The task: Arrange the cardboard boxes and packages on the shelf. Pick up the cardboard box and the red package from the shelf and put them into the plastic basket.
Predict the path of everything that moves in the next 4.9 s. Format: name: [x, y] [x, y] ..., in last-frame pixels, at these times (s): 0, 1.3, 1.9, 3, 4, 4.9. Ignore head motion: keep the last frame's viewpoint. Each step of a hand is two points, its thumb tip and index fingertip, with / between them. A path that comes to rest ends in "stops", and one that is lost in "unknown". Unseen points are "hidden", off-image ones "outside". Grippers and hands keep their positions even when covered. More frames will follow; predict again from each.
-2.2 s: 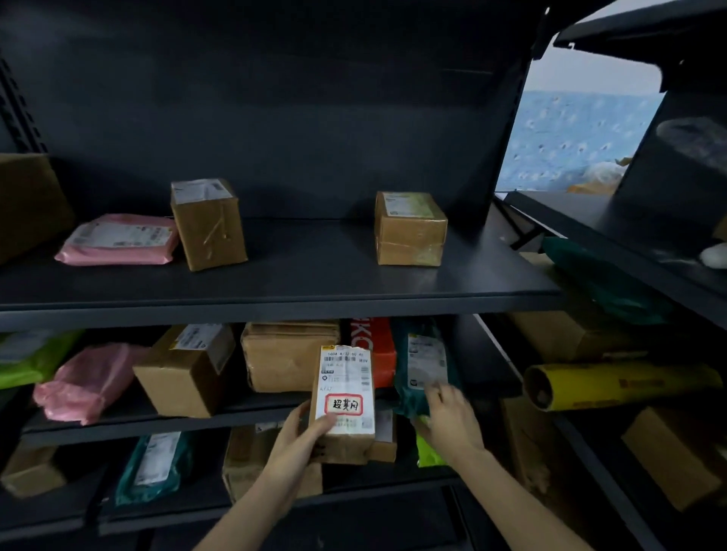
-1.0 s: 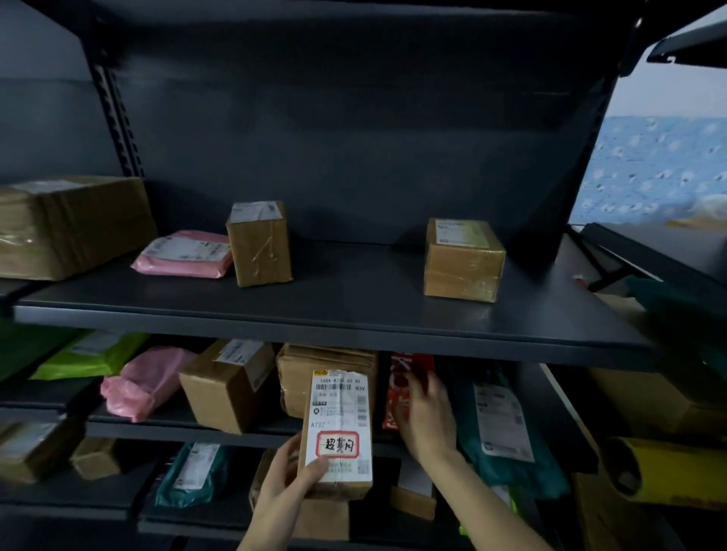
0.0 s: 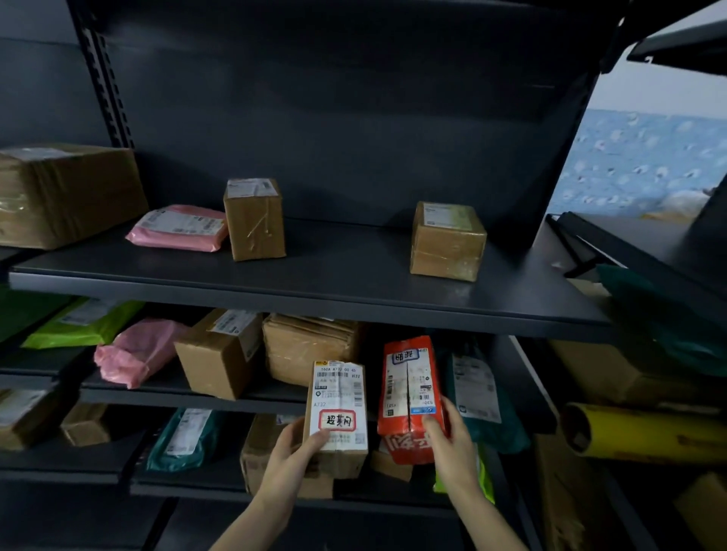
small cardboard box with white label and red-framed sticker: [337, 417] [215, 413] outside outside outside outside
red package with white label: [410, 398] [304, 415] outside outside outside outside
left hand: [331, 431]/[312, 413] [201, 453]/[202, 431] outside unknown
right hand: [421, 418]/[429, 397] [336, 435]/[337, 414] outside outside outside outside

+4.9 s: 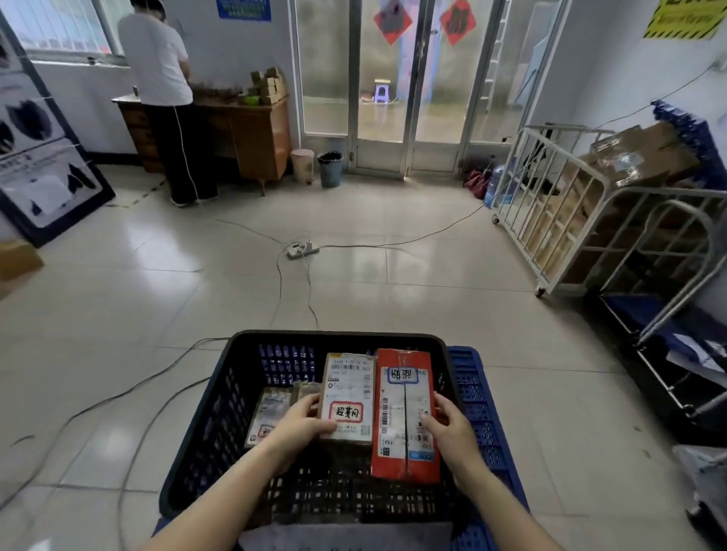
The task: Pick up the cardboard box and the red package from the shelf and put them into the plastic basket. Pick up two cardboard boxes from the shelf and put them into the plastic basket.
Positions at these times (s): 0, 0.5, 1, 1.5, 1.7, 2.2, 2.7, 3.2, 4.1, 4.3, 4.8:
small cardboard box with white label and red-framed sticker: [348, 401] [353, 418] [359, 422] [358, 416] [362, 413] [362, 413] [362, 413] [362, 413] [362, 413] [362, 413] hidden
red package with white label: [404, 415] [396, 420] [397, 431] [395, 425] [395, 418] [397, 426] stops
left hand: [337, 430]/[328, 398] [347, 432]/[335, 410] [349, 427]/[348, 413] [359, 422]/[345, 395] [351, 415]/[341, 385] [332, 404]/[328, 363] [359, 485]/[370, 422] outside unknown
right hand: [421, 415]/[426, 391] [398, 415]/[402, 406] [395, 427]/[412, 419] [392, 418]/[414, 400] [395, 414]/[409, 395] [390, 422]/[416, 394] outside/[476, 524] outside unknown

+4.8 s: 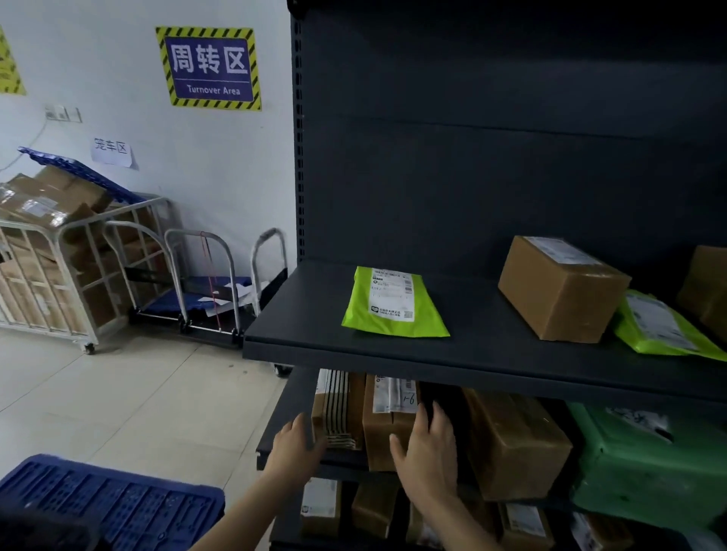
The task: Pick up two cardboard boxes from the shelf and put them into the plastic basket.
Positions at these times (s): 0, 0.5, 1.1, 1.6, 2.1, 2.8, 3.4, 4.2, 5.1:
narrow cardboard box with striped tape: [337, 409] [338, 411] [328, 431] [317, 432] [328, 436] [282, 428] [275, 433] [462, 477] [430, 475]
taped cardboard box with long barcode label: [391, 418] [392, 417] [389, 429] [399, 431] [397, 434] [348, 409] [348, 419] stops
wide cardboard box with red-framed sticker: [515, 443] [515, 443] [515, 443] [515, 443] [515, 443] [515, 443] [515, 443] [510, 438] [495, 430]
left hand: [324, 434]/[303, 410] [329, 405]/[321, 407] [318, 455]/[316, 444] [327, 478]/[298, 429] [314, 451]/[284, 435] [270, 449]/[274, 444] [259, 461]/[263, 449] [454, 523]/[424, 493] [422, 496]/[395, 482]
right hand: [389, 426]/[420, 394] [361, 420]/[414, 397] [356, 476]/[414, 432] [373, 479]/[428, 435] [368, 483]/[423, 436] [318, 431]/[369, 396] [379, 463]/[417, 422] [534, 479]/[563, 441] [502, 520]/[536, 458]

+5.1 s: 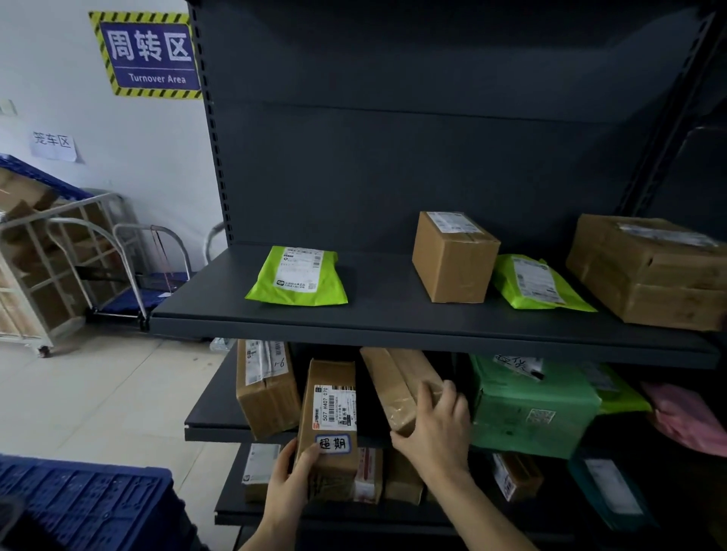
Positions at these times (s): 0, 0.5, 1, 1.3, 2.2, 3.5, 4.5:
narrow cardboard box with striped tape: [329, 426] [326, 440] [325, 430] [329, 417] [339, 439] [125, 499] outside
wide cardboard box with red-framed sticker: [403, 387] [400, 393] [393, 403] [394, 413] [403, 442] [277, 424] outside
left hand: [316, 442]/[302, 436] [312, 456]/[299, 449] [311, 442]/[301, 440] [318, 430]/[307, 429] [329, 468]/[331, 447] outside/[101, 495] outside
right hand: [387, 457]/[423, 404] [377, 461]/[374, 414] [407, 423]/[434, 404] [410, 439]/[442, 414] [425, 454]/[444, 424] [310, 448]/[326, 393] outside

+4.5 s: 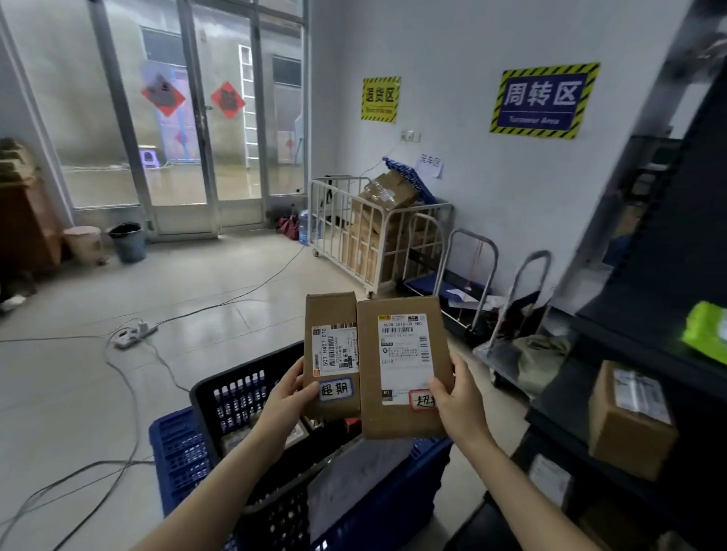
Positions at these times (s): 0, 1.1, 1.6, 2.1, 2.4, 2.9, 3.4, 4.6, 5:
narrow cardboard box with striped tape: [332, 356] [257, 402] [256, 415] [242, 427] [242, 427] [242, 427] [242, 427] [238, 434] [247, 437]
wide cardboard box with red-framed sticker: [404, 366] [304, 396] [298, 402] [299, 401] [303, 399] [312, 398] [327, 417] [324, 447] [324, 447]
left hand: [321, 385]/[321, 357] [262, 431]/[252, 416] [258, 439]/[240, 431] [278, 410]/[272, 411] [293, 419]/[298, 412] [290, 396]/[260, 401] [296, 424]/[278, 425] [245, 458]/[230, 455] [246, 468]/[218, 473]
right hand: [430, 376]/[441, 348] [321, 396]/[322, 379] [313, 401]/[314, 387] [311, 400]/[317, 384] [297, 404]/[312, 381] [310, 393]/[310, 369] [335, 392]/[337, 391] [263, 450]/[252, 443] [280, 459]/[265, 449]

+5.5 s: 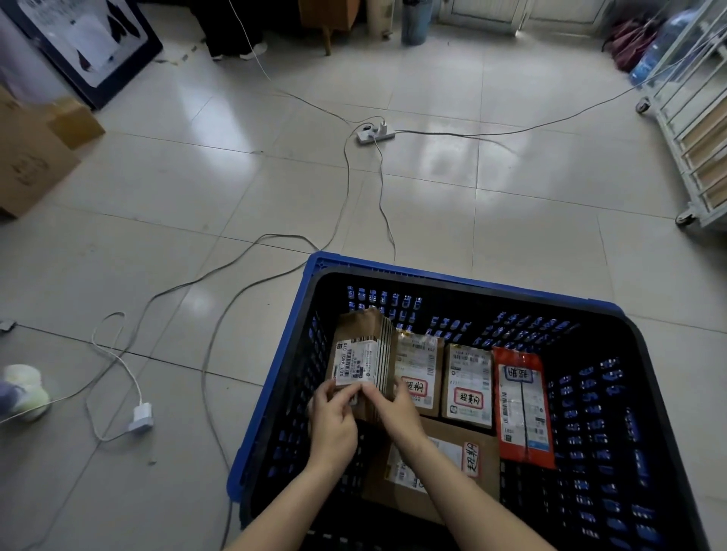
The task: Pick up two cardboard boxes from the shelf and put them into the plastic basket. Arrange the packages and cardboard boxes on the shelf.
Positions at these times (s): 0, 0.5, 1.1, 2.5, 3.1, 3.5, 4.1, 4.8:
narrow cardboard box with striped tape: [361, 364] [369, 361] [378, 362] [357, 353] [357, 353] [357, 353] hidden hidden
left hand: [343, 400]/[359, 381] [335, 382]/[340, 365] [367, 392]/[354, 379] [387, 425]/[380, 375] outside/[431, 508] outside unknown
right hand: [363, 380]/[391, 371] [362, 394]/[392, 375] [393, 396]/[393, 384] [461, 441]/[475, 401] outside outside unknown

